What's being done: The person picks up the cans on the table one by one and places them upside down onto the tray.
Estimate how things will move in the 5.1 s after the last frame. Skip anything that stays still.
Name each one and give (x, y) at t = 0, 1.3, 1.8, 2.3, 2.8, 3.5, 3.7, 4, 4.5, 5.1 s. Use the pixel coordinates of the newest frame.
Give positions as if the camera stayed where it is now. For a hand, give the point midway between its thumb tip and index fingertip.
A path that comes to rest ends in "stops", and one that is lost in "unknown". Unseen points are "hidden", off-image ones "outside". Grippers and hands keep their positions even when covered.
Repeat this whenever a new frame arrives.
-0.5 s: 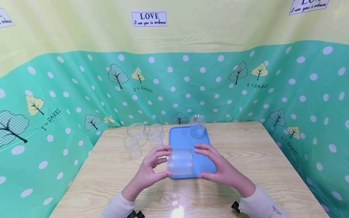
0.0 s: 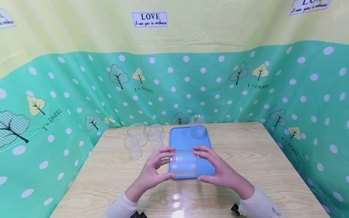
short wide clear plastic can: (183, 163) (183, 162) (185, 157) (191, 142) (191, 129) (184, 121) (183, 121) (180, 122) (180, 127) (179, 130)
left hand: (172, 167) (172, 166) (170, 162) (172, 164) (178, 174) (176, 169) (177, 172) (178, 175) stops
right hand: (194, 167) (192, 165) (193, 158) (198, 142) (195, 128) (184, 118) (182, 118) (179, 121) (177, 126) (175, 128)

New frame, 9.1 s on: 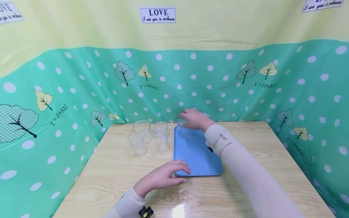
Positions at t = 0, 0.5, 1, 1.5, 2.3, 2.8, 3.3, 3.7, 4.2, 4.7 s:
left hand: (187, 180) (186, 179) (185, 177) (185, 176) (184, 174) (184, 174) (184, 174) (184, 173) (182, 166) (178, 148)
right hand: (179, 121) (181, 122) (187, 127) (192, 136) (199, 150) (202, 156) (203, 159) stops

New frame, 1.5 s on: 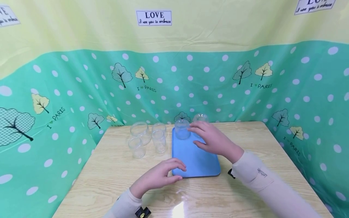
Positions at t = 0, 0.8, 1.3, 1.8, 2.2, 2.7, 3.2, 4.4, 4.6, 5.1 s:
left hand: (183, 177) (182, 175) (182, 174) (182, 174) (182, 174) (180, 166) (175, 149) (162, 138) (162, 139) (160, 139)
right hand: (189, 137) (197, 150) (200, 156) (201, 159) stops

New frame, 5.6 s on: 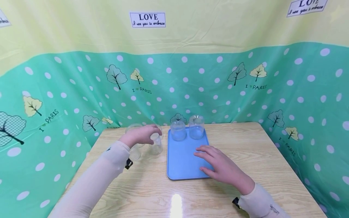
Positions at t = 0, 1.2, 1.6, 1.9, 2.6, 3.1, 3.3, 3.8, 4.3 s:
tall narrow clear plastic can: (156, 144) (158, 140) (155, 132) (157, 136) (169, 139) (175, 142) (177, 144) (183, 151) (186, 154)
left hand: (155, 141) (154, 136) (152, 130) (152, 135) (155, 143) (157, 147) (159, 149) (165, 156) (168, 159)
right hand: (195, 163) (196, 162) (198, 160) (200, 158) (205, 152) (208, 150) (208, 149) (209, 149) (206, 153)

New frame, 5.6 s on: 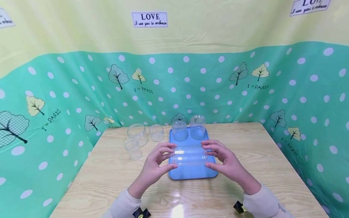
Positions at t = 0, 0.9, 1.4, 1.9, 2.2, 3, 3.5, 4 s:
tall narrow clear plastic can: (189, 155) (189, 155) (188, 155) (189, 154) (190, 154) (195, 149) (197, 142) (201, 134)
right hand: (203, 157) (203, 160) (203, 159) (204, 158) (204, 157) (209, 151) (210, 143) (210, 134)

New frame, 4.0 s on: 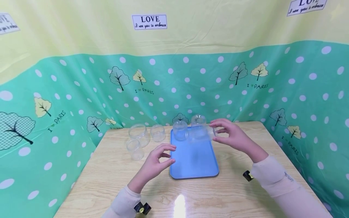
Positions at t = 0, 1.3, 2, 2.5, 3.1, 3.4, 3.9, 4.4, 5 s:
right hand: (210, 133) (203, 128) (201, 130) (199, 132) (199, 134) (198, 134) stops

